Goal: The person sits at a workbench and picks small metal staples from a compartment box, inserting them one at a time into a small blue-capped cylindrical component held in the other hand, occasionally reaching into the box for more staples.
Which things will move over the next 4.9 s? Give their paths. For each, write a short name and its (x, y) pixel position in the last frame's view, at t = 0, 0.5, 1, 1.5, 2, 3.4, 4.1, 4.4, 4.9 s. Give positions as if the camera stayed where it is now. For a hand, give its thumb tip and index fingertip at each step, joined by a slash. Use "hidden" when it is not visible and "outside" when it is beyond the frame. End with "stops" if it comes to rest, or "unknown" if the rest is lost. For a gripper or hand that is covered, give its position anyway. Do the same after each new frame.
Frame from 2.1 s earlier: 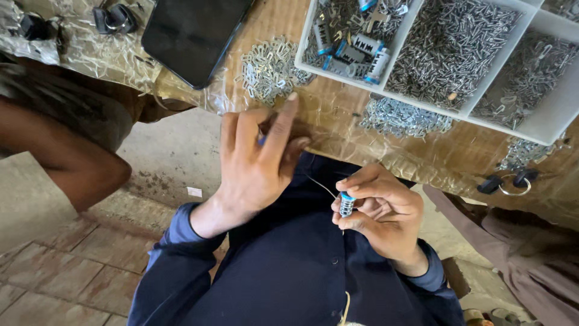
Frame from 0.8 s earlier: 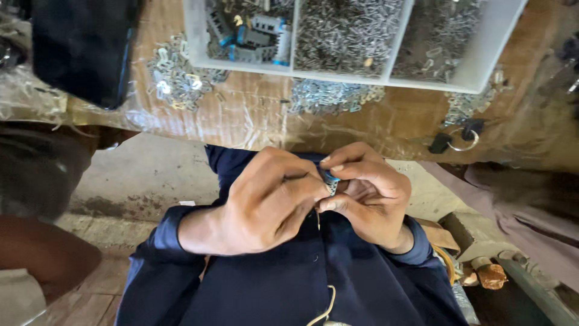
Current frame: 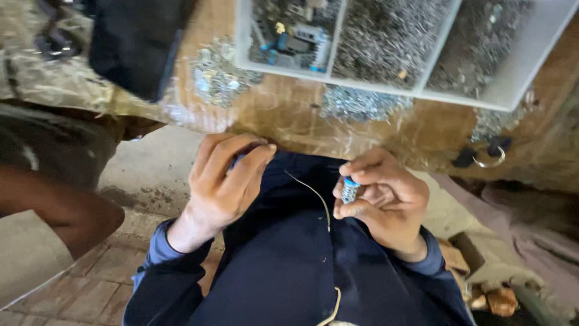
blue-capped lock cylinder: (349, 189) (349, 190) (377, 195) (378, 201) (363, 191) (485, 205) (331, 190) (331, 224) hidden
pair of black-headed keys on a ring: (482, 154) (482, 154) (482, 154) (482, 154) (482, 154) (493, 149) (279, 191) (306, 243) hidden
left hand: (267, 155)/(270, 147) (343, 193)/(351, 190) (318, 173)/(330, 160) (332, 166)/(342, 143) (308, 170)/(309, 164) (442, 181)/(483, 155) (299, 199)/(286, 184) (302, 239)/(321, 239) (274, 6)/outside
right hand: (343, 205)/(356, 175) (346, 205)/(357, 178) (365, 210)/(381, 182) (364, 220)/(387, 189) (350, 208)/(374, 178) (487, 216)/(499, 204) (341, 191)/(339, 176) (329, 229)/(332, 200) (443, 64)/(469, 26)

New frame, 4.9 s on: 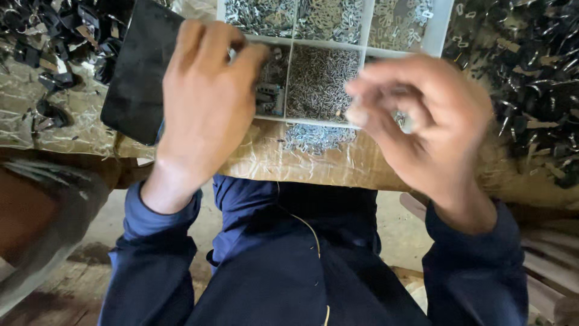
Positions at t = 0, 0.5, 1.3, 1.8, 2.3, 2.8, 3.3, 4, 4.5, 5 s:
blue-capped lock cylinder: (319, 62) (374, 67) (363, 86) (356, 99) (349, 97) (356, 93) (365, 86) (354, 100) (365, 81) (355, 94)
left hand: (244, 72)/(255, 52) (310, 101)/(312, 84) (334, 87)/(331, 71) (343, 94)/(340, 82) (348, 106)/(336, 87) (334, 98)/(332, 84) (331, 89)/(328, 66) (334, 97)/(331, 83) (332, 90)/(329, 67) (333, 96)/(333, 84)
right hand: (361, 104)/(370, 80) (383, 74)/(379, 49) (358, 99)/(369, 65) (357, 103)/(368, 78) (347, 99)/(357, 80) (355, 99)/(366, 73) (358, 98)/(375, 69) (352, 108)/(364, 82) (358, 91)/(373, 59) (357, 103)/(368, 76)

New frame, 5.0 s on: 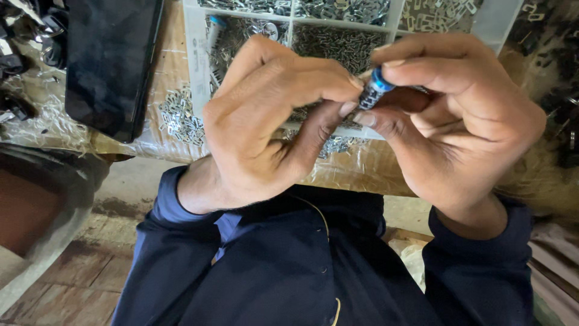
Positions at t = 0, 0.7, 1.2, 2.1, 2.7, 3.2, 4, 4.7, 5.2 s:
blue-capped lock cylinder: (375, 89) (396, 69) (373, 92) (374, 93) (370, 89) (358, 104) (392, 76) (374, 101) (359, 104)
left hand: (345, 97)/(345, 88) (352, 88)/(342, 74) (349, 99)/(348, 88) (353, 116)/(344, 100) (345, 103)/(333, 86) (356, 106)/(338, 102) (346, 90)/(348, 75) (357, 109)/(351, 96) (361, 116)/(343, 99)
right hand: (376, 102)/(394, 68) (379, 88)/(418, 38) (372, 104)/(389, 77) (371, 104)/(393, 68) (371, 103)/(389, 73) (359, 113)/(371, 89) (378, 86)/(412, 46) (366, 106)/(388, 83) (363, 103)/(369, 91)

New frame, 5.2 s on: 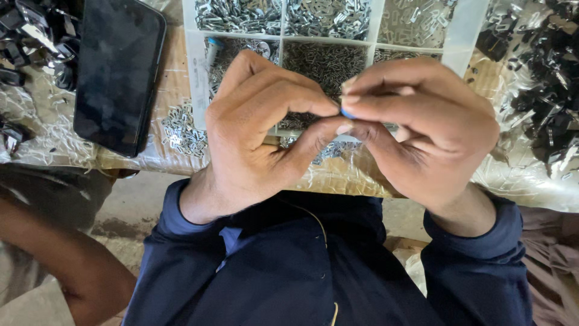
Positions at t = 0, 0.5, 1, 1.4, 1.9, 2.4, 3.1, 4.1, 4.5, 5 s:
blue-capped lock cylinder: (348, 111) (367, 92) (364, 106) (357, 93) (442, 224) (384, 220) (462, 166) (369, 222) (345, 216) (304, 217)
left hand: (350, 121)/(332, 106) (341, 107)/(336, 91) (342, 116)/(333, 106) (293, 106)/(272, 96) (442, 170)/(453, 153) unknown
right hand: (352, 110)/(356, 98) (363, 98)/(381, 69) (363, 112)/(382, 96) (362, 107)/(375, 79) (421, 231)/(454, 217) (372, 233)/(400, 216) (447, 180)/(484, 169) (355, 237)/(380, 212) (339, 229)/(349, 204) (306, 232)/(304, 201)

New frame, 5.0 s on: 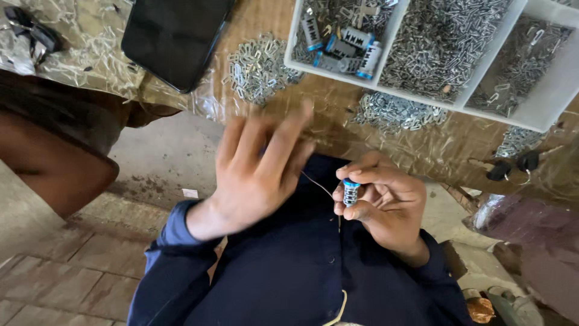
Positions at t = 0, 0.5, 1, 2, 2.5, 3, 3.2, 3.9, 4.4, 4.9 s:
blue-capped lock cylinder: (350, 192) (350, 210) (351, 203) (358, 187) (354, 184) (356, 200) (360, 197) (380, 196) (382, 228) (400, 220)
left hand: (313, 147)/(311, 121) (305, 139)/(292, 99) (315, 143)/(299, 98) (305, 172)/(304, 169) (336, 198)/(351, 189) (297, 154)/(295, 125) (288, 162)/(294, 158) (374, 205)/(388, 200) (381, 238)/(387, 213) (404, 237)/(424, 229)
right hand: (348, 208)/(354, 175) (344, 222)/(352, 191) (347, 214)/(354, 184) (350, 203)/(368, 171) (348, 208)/(357, 180) (351, 212)/(362, 182) (354, 214)/(371, 182) (376, 208)/(390, 185) (382, 236)/(383, 217) (392, 236)/(394, 211)

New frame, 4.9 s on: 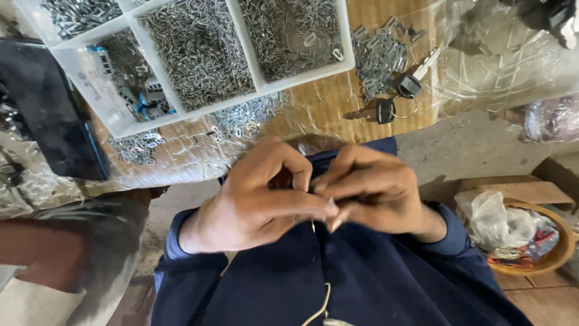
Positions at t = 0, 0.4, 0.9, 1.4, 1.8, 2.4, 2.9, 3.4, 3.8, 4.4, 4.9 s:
blue-capped lock cylinder: (327, 201) (407, 175) (414, 179) (403, 174) (322, 179) (293, 189) (296, 192) (306, 181) (313, 181) (324, 177) (306, 180)
left hand: (328, 219)/(331, 206) (346, 131)/(353, 97) (340, 147)/(336, 115) (318, 160)/(321, 137) (294, 194)/(289, 196) (248, 185)/(220, 177) (232, 172)/(195, 145) (262, 182)/(249, 178) (264, 187)/(257, 183) (211, 160)/(191, 155) (221, 178)/(205, 179)
right hand: (340, 216)/(331, 191) (407, 198)/(411, 164) (408, 199)/(420, 164) (399, 197)/(408, 163) (325, 195)/(326, 162) (298, 203)/(288, 174) (301, 207)/(293, 177) (308, 198)/(303, 164) (316, 196)/(311, 163) (326, 193)/(324, 166) (308, 194)/(303, 160)

